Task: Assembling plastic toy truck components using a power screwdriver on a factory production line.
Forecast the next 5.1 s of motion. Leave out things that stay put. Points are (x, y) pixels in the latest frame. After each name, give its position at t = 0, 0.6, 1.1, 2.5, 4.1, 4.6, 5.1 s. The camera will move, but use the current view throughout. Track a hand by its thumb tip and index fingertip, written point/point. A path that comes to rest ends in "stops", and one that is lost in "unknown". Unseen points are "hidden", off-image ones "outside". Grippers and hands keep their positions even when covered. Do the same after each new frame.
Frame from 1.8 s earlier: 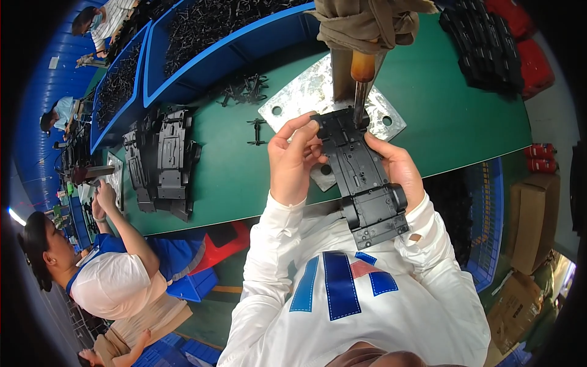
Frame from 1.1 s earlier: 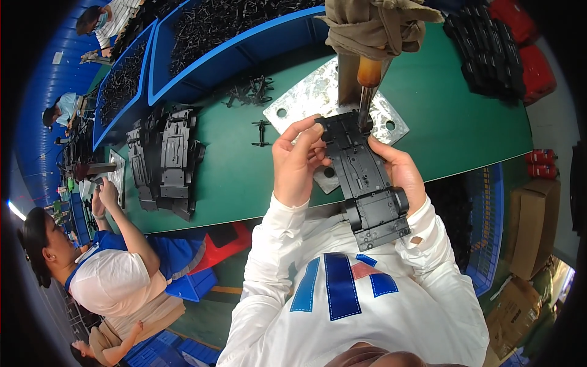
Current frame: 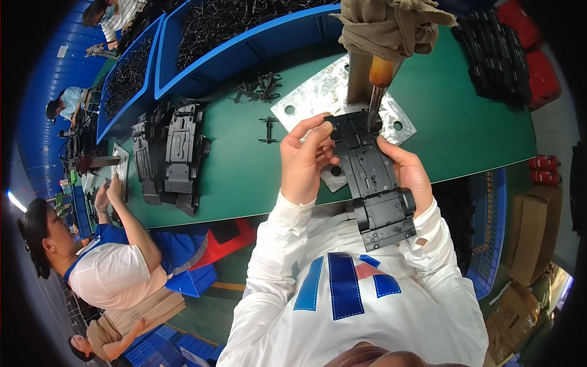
black plastic toy truck chassis: (369, 177) (369, 176) (368, 177) (371, 178) (361, 221) (369, 293) (357, 304)
right hand: (381, 136)/(359, 142) (381, 137)/(358, 142) (381, 138)/(356, 143) (382, 136)/(358, 143) (379, 193)/(353, 191) (408, 279)/(385, 280) (398, 293)/(370, 294)

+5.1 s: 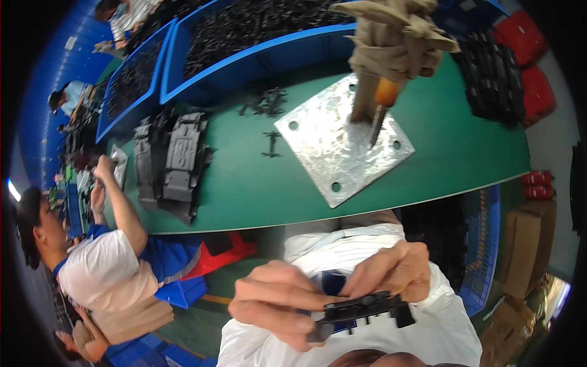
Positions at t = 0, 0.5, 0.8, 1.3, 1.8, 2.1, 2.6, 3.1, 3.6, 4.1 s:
black plastic toy truck chassis: (361, 310) (381, 306) (367, 308) (351, 232) (343, 231) (328, 224) (305, 215) (172, 151) (165, 153) (179, 160)
left hand: (324, 335)/(306, 316) (345, 339)/(325, 311) (328, 325)/(309, 311) (310, 217)/(300, 178) (302, 213)/(293, 178) (281, 204)/(276, 173) (275, 214)/(308, 178) (188, 160)/(162, 148) (179, 155)/(155, 147) (219, 158)/(198, 145)
right hand: (400, 300)/(374, 301) (413, 295)/(392, 297) (408, 296)/(383, 299) (370, 206)/(344, 201) (364, 205)/(340, 203) (350, 210)/(327, 206) (325, 213)/(306, 211) (339, 209)/(321, 207) (445, 148)/(439, 138) (491, 57)/(502, 55)

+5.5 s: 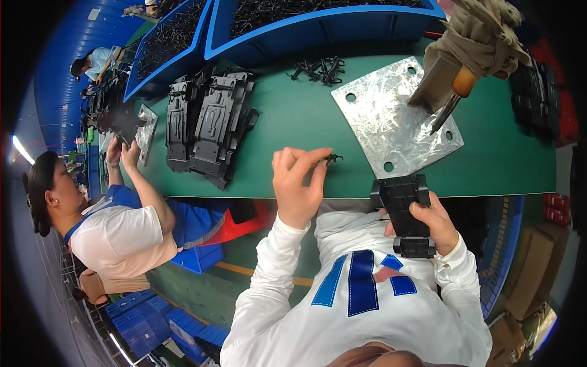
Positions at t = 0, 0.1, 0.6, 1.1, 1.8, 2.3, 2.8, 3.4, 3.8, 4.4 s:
black plastic toy truck chassis: (406, 213) (401, 210) (392, 207) (386, 201) (377, 210) (380, 208) (383, 208) (384, 209) (380, 214) (380, 218)
small black plastic axle piece: (331, 159) (328, 161) (323, 167) (321, 157) (320, 160) (335, 174) (337, 169) (315, 158) (366, 196) (372, 196)
left hand: (321, 164)/(325, 153) (314, 164)/(322, 153) (312, 169)/(316, 158) (312, 162)/(311, 155) (309, 160)/(310, 150) (318, 176)/(323, 165) (314, 167)/(323, 157) (312, 166)/(308, 158) (356, 200)/(360, 191) (359, 199)/(362, 196)
right hand: (411, 206)/(390, 191) (406, 201)/(385, 189) (415, 163)/(369, 172) (407, 164)/(363, 170) (368, 221)/(370, 166) (368, 205)/(379, 168) (373, 203)/(384, 167) (375, 202)/(385, 167) (365, 209)/(375, 165) (370, 221)/(379, 171)

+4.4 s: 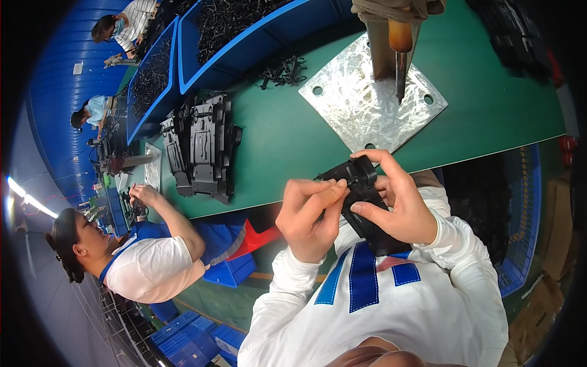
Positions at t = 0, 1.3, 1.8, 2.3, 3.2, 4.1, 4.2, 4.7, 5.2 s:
black plastic toy truck chassis: (367, 204) (374, 214) (378, 210) (378, 211) (370, 213) (373, 216) (373, 217) (374, 220) (366, 215)
small black plastic axle piece: (349, 183) (369, 200) (367, 193) (365, 195) (359, 220) (367, 223) (368, 223) (368, 225) (358, 225)
left hand: (342, 189)/(340, 186) (353, 220)/(373, 205) (355, 212)/(352, 188) (357, 207)/(347, 192) (359, 227)/(335, 213) (360, 229)/(348, 218) (362, 234)/(350, 220) (363, 233)/(347, 217) (360, 232)/(336, 218)
right hand: (357, 209)/(355, 157) (376, 187)/(379, 179) (379, 174)/(382, 171) (375, 179)/(377, 173) (371, 206)/(378, 188) (378, 211)/(385, 190) (378, 210)/(386, 189) (382, 211)/(390, 190) (369, 211)/(378, 190)

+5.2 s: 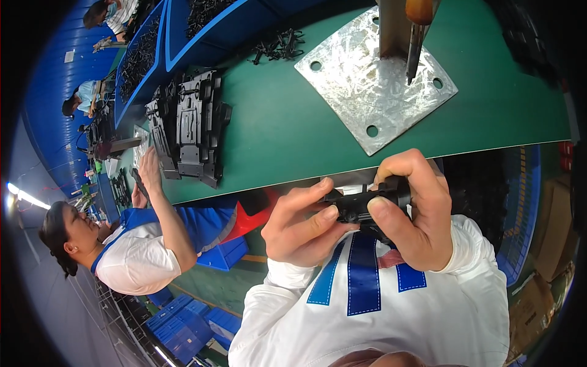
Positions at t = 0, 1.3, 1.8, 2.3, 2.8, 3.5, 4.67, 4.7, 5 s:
black plastic toy truck chassis: (368, 206) (369, 224) (375, 217) (376, 207) (369, 205) (380, 208) (377, 221) stops
small black plastic axle piece: (359, 217) (361, 233) (369, 224) (352, 202) (345, 214) (353, 188) (356, 204) stops
left hand: (358, 223)/(333, 208) (358, 227)/(344, 228) (358, 221)/(349, 222) (352, 211)/(327, 200) (349, 226)/(324, 210) (356, 220)/(339, 182) (355, 219)/(325, 190) (355, 219)/(325, 193) (348, 220)/(321, 190)
right hand: (373, 204)/(384, 180) (377, 230)/(389, 198) (386, 215)/(396, 185) (378, 185)/(389, 170) (364, 198)/(377, 182) (360, 155)/(352, 163) (365, 177)/(362, 176) (365, 178)/(362, 177) (370, 171)/(360, 180)

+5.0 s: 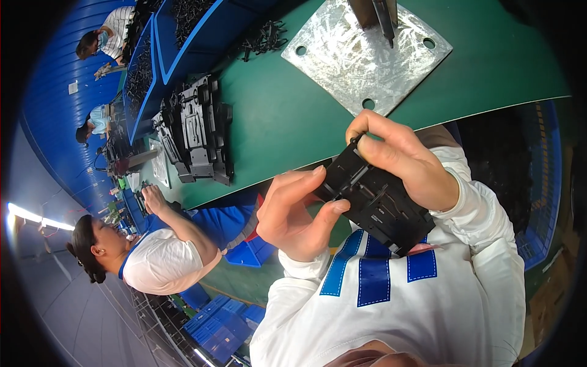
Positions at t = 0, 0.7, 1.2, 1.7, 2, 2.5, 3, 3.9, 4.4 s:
black plastic toy truck chassis: (377, 197) (374, 197) (375, 194) (368, 182) (367, 184) (366, 195) (365, 200) (370, 197) (370, 185)
small black plastic axle piece: (352, 179) (344, 180) (346, 184) (343, 190) (343, 193) (346, 202) (348, 208) (350, 211) (347, 199)
left hand: (351, 200)/(315, 171) (338, 201)/(302, 170) (339, 197)/(307, 169) (345, 198)/(316, 169) (348, 201)/(318, 172) (350, 213)/(323, 181) (350, 219)/(319, 191) (352, 223)/(322, 198) (360, 212)/(326, 188)
right hand: (361, 144)/(355, 156) (361, 174)/(340, 143) (367, 184)/(351, 136) (355, 198)/(358, 154) (359, 198)/(359, 158) (363, 207)/(365, 167) (355, 219)/(359, 173) (359, 215)/(369, 172) (359, 191)/(371, 161)

